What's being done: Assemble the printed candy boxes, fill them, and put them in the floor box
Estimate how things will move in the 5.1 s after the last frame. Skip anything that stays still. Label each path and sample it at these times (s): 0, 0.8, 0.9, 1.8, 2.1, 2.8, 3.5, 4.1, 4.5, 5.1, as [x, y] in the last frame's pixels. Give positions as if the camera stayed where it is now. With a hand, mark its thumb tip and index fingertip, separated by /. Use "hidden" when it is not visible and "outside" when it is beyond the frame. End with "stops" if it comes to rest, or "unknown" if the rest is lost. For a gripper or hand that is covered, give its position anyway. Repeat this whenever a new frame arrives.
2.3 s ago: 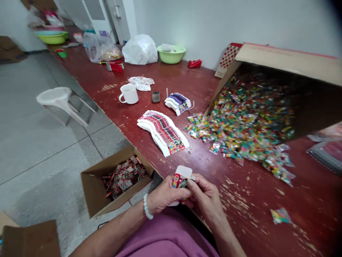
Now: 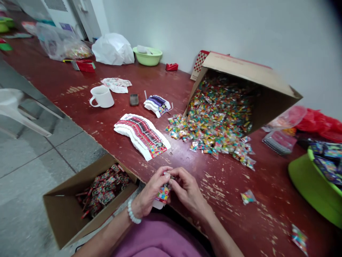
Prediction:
red printed candy box: [163, 191] [163, 184] [161, 178] [174, 198] [171, 190] [169, 194] [170, 195] [169, 197] [170, 187] [157, 185]
small clear candy packet: [194, 146] [192, 164] [188, 180] [183, 182] hidden hidden hidden hidden hidden hidden
left hand: [169, 173]/[173, 170] [168, 176]/[162, 166] [164, 170]/[159, 161] [181, 203]/[184, 190] [173, 174]/[179, 181] [174, 175]/[179, 173] [175, 172]/[185, 176] [176, 176]/[183, 176] [172, 168]/[177, 168] [158, 170]/[164, 168]
right hand: [172, 179]/[168, 177] [193, 164]/[190, 161] [190, 176]/[188, 173] [185, 178]/[183, 176] [186, 183]/[187, 170] [180, 183]/[180, 175] [179, 186]/[174, 185] [177, 189]/[173, 189] [168, 198]/[176, 170] [155, 197]/[163, 167]

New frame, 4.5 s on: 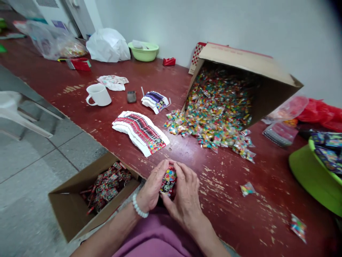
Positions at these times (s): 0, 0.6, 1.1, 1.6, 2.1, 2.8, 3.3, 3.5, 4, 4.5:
red printed candy box: [168, 181] [156, 179] [141, 180] [89, 189] hidden hidden hidden hidden hidden hidden
red printed candy box: [156, 146] [156, 146] [156, 146] [157, 146] [160, 149] [167, 188] [171, 183] [176, 175] [176, 183] [174, 188]
left hand: [170, 162]/[176, 162] [157, 164]/[163, 162] [145, 166]/[149, 166] [88, 179]/[83, 173] [134, 161]/[136, 152] [166, 188]/[183, 193] [179, 185]/[182, 193] [182, 184]/[180, 179] [178, 183]/[176, 167] [176, 179]/[175, 167]
right hand: [168, 191]/[174, 164] [155, 191]/[161, 161] [141, 191]/[141, 164] [157, 147]/[168, 136] [172, 144]/[174, 146] [180, 166]/[179, 168] [178, 175]/[173, 174] [182, 170]/[179, 171] [185, 172]/[183, 170] [182, 174]/[183, 177]

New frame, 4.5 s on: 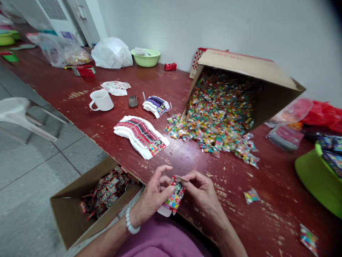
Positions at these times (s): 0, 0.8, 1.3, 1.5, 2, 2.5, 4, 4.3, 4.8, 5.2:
red printed candy box: [174, 195] [171, 195] [170, 190] [168, 192] [163, 186] [170, 180] [169, 192] [166, 191] [169, 193] [164, 190]
small clear candy packet: hidden hidden hidden [219, 146] [215, 152] [207, 164] hidden hidden hidden hidden
left hand: [176, 187]/[175, 173] [173, 175]/[185, 189] [173, 179]/[176, 173] [172, 184]/[173, 180] [162, 176]/[158, 171] [171, 183]/[172, 174] [172, 173]/[178, 177] [168, 170]/[178, 173] [171, 172]/[181, 173] [167, 173]/[174, 170]
right hand: [182, 181]/[183, 183] [179, 178]/[177, 182] [187, 168]/[184, 166] [212, 146]/[215, 140] [220, 149]/[220, 146] [215, 160]/[216, 158] [178, 182]/[178, 180] [176, 185]/[173, 185] [175, 179]/[178, 182] [162, 203]/[168, 177]

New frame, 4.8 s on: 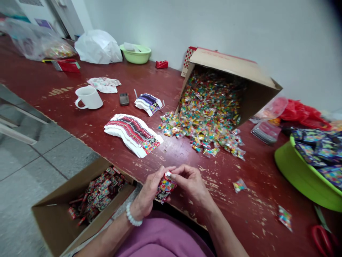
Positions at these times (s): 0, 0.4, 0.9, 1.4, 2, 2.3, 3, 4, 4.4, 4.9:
red printed candy box: [165, 188] [159, 186] [139, 189] [94, 184] hidden hidden hidden hidden hidden hidden
red printed candy box: [150, 144] [150, 144] [150, 144] [150, 145] [154, 191] [160, 188] [168, 179] [161, 190] [164, 189] [162, 192]
left hand: [166, 168]/[176, 168] [161, 169]/[169, 166] [146, 175]/[150, 166] [102, 179]/[101, 170] [154, 194]/[168, 190] [169, 198]/[171, 195] [169, 180]/[161, 160] [162, 169]/[173, 176] [165, 171]/[174, 171] [164, 172]/[171, 167]
right hand: [170, 174]/[173, 177] [158, 199]/[163, 173] [141, 201]/[139, 169] [153, 145]/[160, 138] [166, 169]/[166, 170] [169, 175]/[167, 164] [174, 171]/[177, 162] [172, 177]/[170, 180] [170, 174]/[170, 176] [171, 179]/[170, 184]

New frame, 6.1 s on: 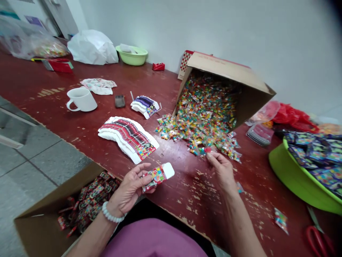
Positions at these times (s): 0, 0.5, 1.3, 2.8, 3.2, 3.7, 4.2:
red printed candy box: [156, 177] [162, 185] [164, 194] [159, 200] [155, 199] [146, 197] hidden
small clear candy packet: [206, 151] [184, 176] [172, 184] hidden hidden hidden hidden
left hand: [154, 177]/[151, 166] [165, 191]/[162, 181] [174, 201]/[174, 188] [163, 177]/[172, 175] [160, 177]/[168, 175] [150, 175]/[157, 175] unknown
right hand: [208, 154]/[206, 155] [189, 181]/[189, 184] [185, 182]/[183, 174] [165, 186]/[166, 187] [159, 203]/[158, 188] [146, 211]/[145, 179] [147, 152]/[157, 142]

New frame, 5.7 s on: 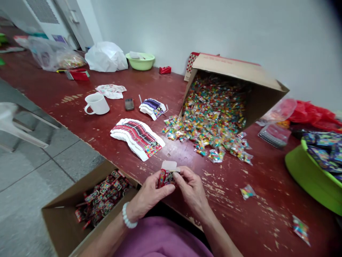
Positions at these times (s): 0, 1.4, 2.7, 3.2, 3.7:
red printed candy box: [167, 178] [167, 196] [170, 187] [172, 183] [162, 181]
left hand: [176, 186]/[174, 181] [165, 173]/[175, 177] [172, 171]/[180, 169] [173, 170]/[177, 164] [167, 175]/[164, 165]
right hand: [173, 174]/[170, 176] [176, 178]/[177, 180] [177, 177]/[172, 175] [186, 169]/[182, 164] [209, 153]/[212, 150]

